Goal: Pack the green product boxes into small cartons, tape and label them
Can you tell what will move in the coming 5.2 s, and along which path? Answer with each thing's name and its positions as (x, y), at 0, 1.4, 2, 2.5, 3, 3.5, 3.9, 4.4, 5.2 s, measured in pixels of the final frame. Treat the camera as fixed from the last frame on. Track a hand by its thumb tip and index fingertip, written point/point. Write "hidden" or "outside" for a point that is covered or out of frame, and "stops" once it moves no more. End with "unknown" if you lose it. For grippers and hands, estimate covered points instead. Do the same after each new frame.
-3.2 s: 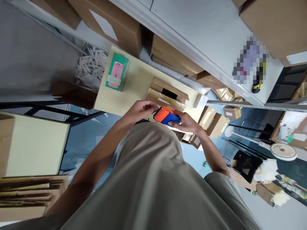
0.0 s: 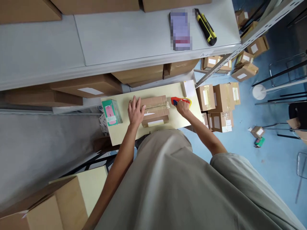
small brown carton: (154, 111) (147, 110) (148, 118) (143, 119) (76, 182) outside outside outside outside
left hand: (145, 105)/(140, 97) (138, 127)/(136, 119) unknown

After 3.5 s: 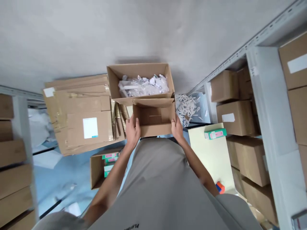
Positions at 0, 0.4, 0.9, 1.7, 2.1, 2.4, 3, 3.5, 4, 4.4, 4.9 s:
small brown carton: (153, 117) (130, 107) (128, 106) (128, 106) (128, 106) (128, 106) (128, 106) (128, 106) (128, 106) (138, 112) (190, 131)
small bubble wrap piece: hidden hidden hidden (141, 109) (144, 111) (147, 112) (139, 112) (144, 111) (144, 114) (144, 116) (174, 129)
left hand: (137, 118)/(135, 114) (127, 115)/(125, 111) (125, 115)/(116, 112) (133, 109)/(135, 110) (139, 111)/(141, 113) (141, 112)/(141, 115) (130, 108)/(131, 109) (137, 113)/(138, 115) (130, 117)/(126, 111) (129, 118)/(120, 111) (156, 122)/(155, 115)
right hand: (172, 120)/(174, 113) (164, 104)/(167, 97) (163, 80)/(164, 82) (144, 109)/(147, 112) (145, 108)/(150, 109) (152, 105)/(157, 106) (145, 108)/(150, 109) (154, 112)/(154, 112) (153, 113)/(154, 111) (155, 119)/(158, 120) (186, 135)/(183, 136)

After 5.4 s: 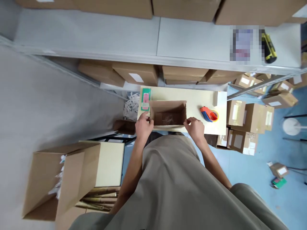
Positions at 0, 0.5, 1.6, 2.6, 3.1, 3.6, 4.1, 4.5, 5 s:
small brown carton: (168, 114) (171, 105) (177, 108) (177, 108) (177, 108) (177, 113) (158, 125) (89, 174) (76, 200)
green and pink product box: (146, 100) (146, 100) (144, 96) (173, 112) (173, 115) (171, 115) (164, 121) (112, 158) (100, 180)
small bubble wrap piece: (167, 119) (172, 111) (174, 112) hidden hidden hidden hidden hidden hidden
left hand: (150, 120)/(148, 114) (149, 112)/(149, 106) (148, 107)/(143, 103) (161, 115)/(168, 107) (164, 116)/(170, 110) (159, 113)/(155, 102) (143, 124)/(143, 126) (92, 185)/(93, 185) (82, 214)/(82, 214)
right hand: (186, 121)/(185, 124) (185, 116)/(184, 118) (195, 117)/(195, 117) (184, 118)/(184, 105) (184, 118)/(182, 112) (185, 117)/(182, 114) (183, 121)/(183, 122) (119, 146)/(122, 145) (88, 169)/(91, 168)

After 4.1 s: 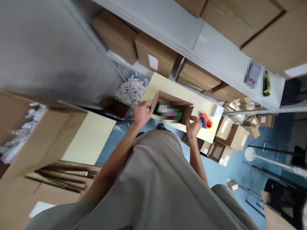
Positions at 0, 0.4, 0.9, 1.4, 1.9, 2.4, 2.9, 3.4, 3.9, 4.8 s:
small brown carton: (172, 111) (78, 137) (40, 165) (52, 158) stops
green and pink product box: (169, 112) (95, 135) (60, 159) (62, 157) stops
large bubble wrap sheet: hidden (26, 141) (26, 141) (26, 141) (29, 139) (14, 130) outside outside outside outside
left hand: (151, 107)/(151, 109) (69, 153)/(70, 154) (36, 187)/(35, 188) (38, 137)/(31, 127) (45, 131)/(44, 129) outside outside outside outside outside
right hand: (189, 117)/(188, 119) (120, 119)/(122, 120) (68, 134)/(72, 134) (71, 136)/(75, 134) (65, 134)/(72, 134) (34, 142)/(43, 141) outside outside outside outside/(1, 108)

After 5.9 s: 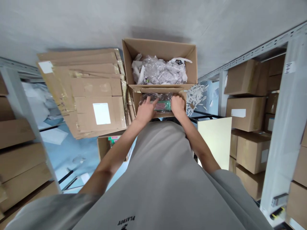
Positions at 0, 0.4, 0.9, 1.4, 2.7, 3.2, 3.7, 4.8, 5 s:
small brown carton: (159, 103) (159, 103) (160, 103) (174, 111) (220, 154) (222, 155) (218, 153) stops
green and pink product box: (161, 105) (161, 105) (159, 106) (175, 111) (218, 155) hidden hidden hidden hidden
large bubble wrap sheet: (160, 101) (162, 102) (159, 102) (176, 109) (222, 155) hidden hidden hidden hidden
left hand: (155, 109)/(158, 99) (157, 110)/(159, 98) (146, 108)/(133, 95) (164, 109)/(159, 105) (216, 154)/(221, 147) (221, 148)/(233, 147) (220, 143)/(224, 138) (218, 142)/(220, 138) (219, 144)/(220, 139)
right hand: (175, 100)/(173, 100) (167, 103)/(166, 98) (176, 107)/(184, 100) (193, 116)/(190, 114) unknown

